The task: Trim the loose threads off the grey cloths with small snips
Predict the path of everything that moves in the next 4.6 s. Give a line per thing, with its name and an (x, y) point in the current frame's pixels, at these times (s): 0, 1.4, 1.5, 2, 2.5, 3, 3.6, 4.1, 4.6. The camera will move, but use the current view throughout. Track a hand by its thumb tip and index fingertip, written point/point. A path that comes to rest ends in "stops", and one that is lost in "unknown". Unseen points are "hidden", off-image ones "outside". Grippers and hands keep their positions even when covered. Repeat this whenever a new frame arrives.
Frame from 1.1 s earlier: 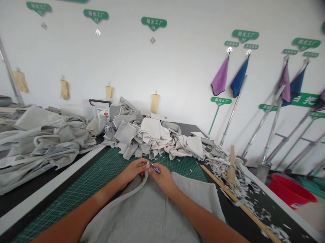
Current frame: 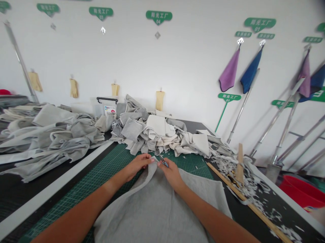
right hand: (160, 163)/(162, 167) (158, 163)/(160, 167) (158, 163)/(159, 166) (159, 163)/(160, 166) (159, 163)/(159, 166) (159, 163)/(160, 166) (160, 160)/(159, 161) (157, 161)/(157, 166) (158, 161)/(158, 166)

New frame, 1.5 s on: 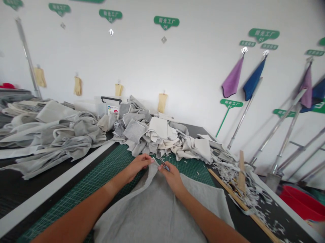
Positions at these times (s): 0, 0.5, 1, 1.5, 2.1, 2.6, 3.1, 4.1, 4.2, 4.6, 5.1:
left hand: (154, 160)/(152, 162) (155, 159)/(156, 163) (155, 159)/(155, 160) (155, 158)/(156, 161) (158, 161)/(159, 165) (159, 163)/(160, 165) (159, 166)/(159, 168) (158, 161)/(159, 163) stops

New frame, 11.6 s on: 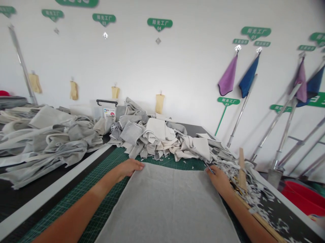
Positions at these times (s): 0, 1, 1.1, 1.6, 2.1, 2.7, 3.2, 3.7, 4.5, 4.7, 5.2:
grey cloth: (170, 206) (169, 202) (169, 201) (168, 200) (167, 202) (164, 206) (159, 211) (159, 213) (159, 213) (159, 212) (159, 210)
small blue thread snips: (210, 169) (209, 169) (209, 169) (209, 169) (210, 168) (182, 160) (163, 169) (166, 166) (169, 162) (170, 161) (165, 167)
right hand: (208, 168)/(207, 171) (207, 169)/(207, 172) (207, 169)/(207, 172) (207, 169)/(207, 172) (208, 168)/(207, 169) (178, 160)/(176, 159) (158, 169)/(155, 165) (159, 166)/(160, 169) (164, 165)/(171, 169) (164, 164)/(169, 168) (160, 168)/(160, 171)

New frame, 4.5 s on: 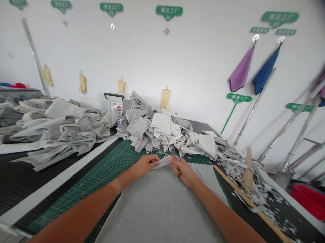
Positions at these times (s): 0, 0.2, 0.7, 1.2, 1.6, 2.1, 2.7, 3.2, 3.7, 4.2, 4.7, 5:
small blue thread snips: (175, 157) (175, 156) (170, 161) (170, 161) (173, 159) (171, 161) (170, 161) (171, 160) (171, 161) (171, 160) (168, 160) (168, 159)
left hand: (160, 162)/(160, 165) (159, 162)/(158, 165) (161, 161)/(163, 156) (161, 161)/(162, 160) (161, 161)/(161, 161) (162, 162)/(161, 163) (162, 160)/(162, 161) (162, 160)/(162, 161) (163, 159)/(164, 163) (162, 160)/(163, 161) stops
right hand: (170, 159)/(176, 163) (170, 158)/(174, 162) (165, 161)/(165, 164) (164, 162)/(162, 164) (165, 160)/(166, 162) (164, 160)/(164, 162) (164, 161)/(164, 164) (165, 161)/(165, 164) (164, 162)/(166, 164) (165, 161)/(164, 163) (164, 160)/(165, 162) (166, 159)/(166, 165)

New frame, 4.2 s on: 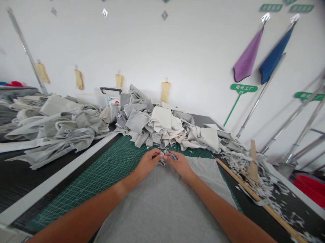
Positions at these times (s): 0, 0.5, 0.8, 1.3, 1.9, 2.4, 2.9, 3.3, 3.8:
grey cloth: (165, 201) (165, 200) (166, 198) (165, 198) (166, 198) (165, 197) (165, 198) (166, 196) (166, 193)
small blue thread snips: (172, 155) (169, 155) (168, 154) (167, 156) (167, 156) (168, 154) (169, 156) (171, 155) (184, 138)
right hand: (166, 156)/(165, 159) (165, 155)/(166, 157) (167, 154)/(167, 161) (165, 156)/(167, 163) (165, 156)/(168, 163) (167, 154)/(170, 161) (164, 156)/(164, 158) (166, 154)/(166, 158) (179, 139)/(180, 142)

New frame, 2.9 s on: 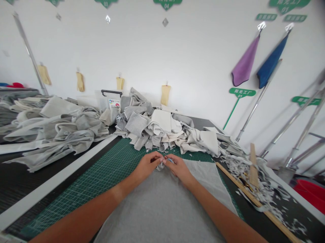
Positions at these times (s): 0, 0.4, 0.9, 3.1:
grey cloth: (165, 202) (165, 201) (165, 197) (192, 197)
small blue thread snips: (169, 159) (171, 158) (184, 142) hidden
left hand: (163, 159)/(165, 160) (164, 161)/(164, 160) (158, 158)/(159, 161) (139, 146)/(140, 152)
right hand: (164, 159)/(164, 162) (165, 157)/(166, 162) (178, 143)/(180, 146) (278, 169)/(290, 194)

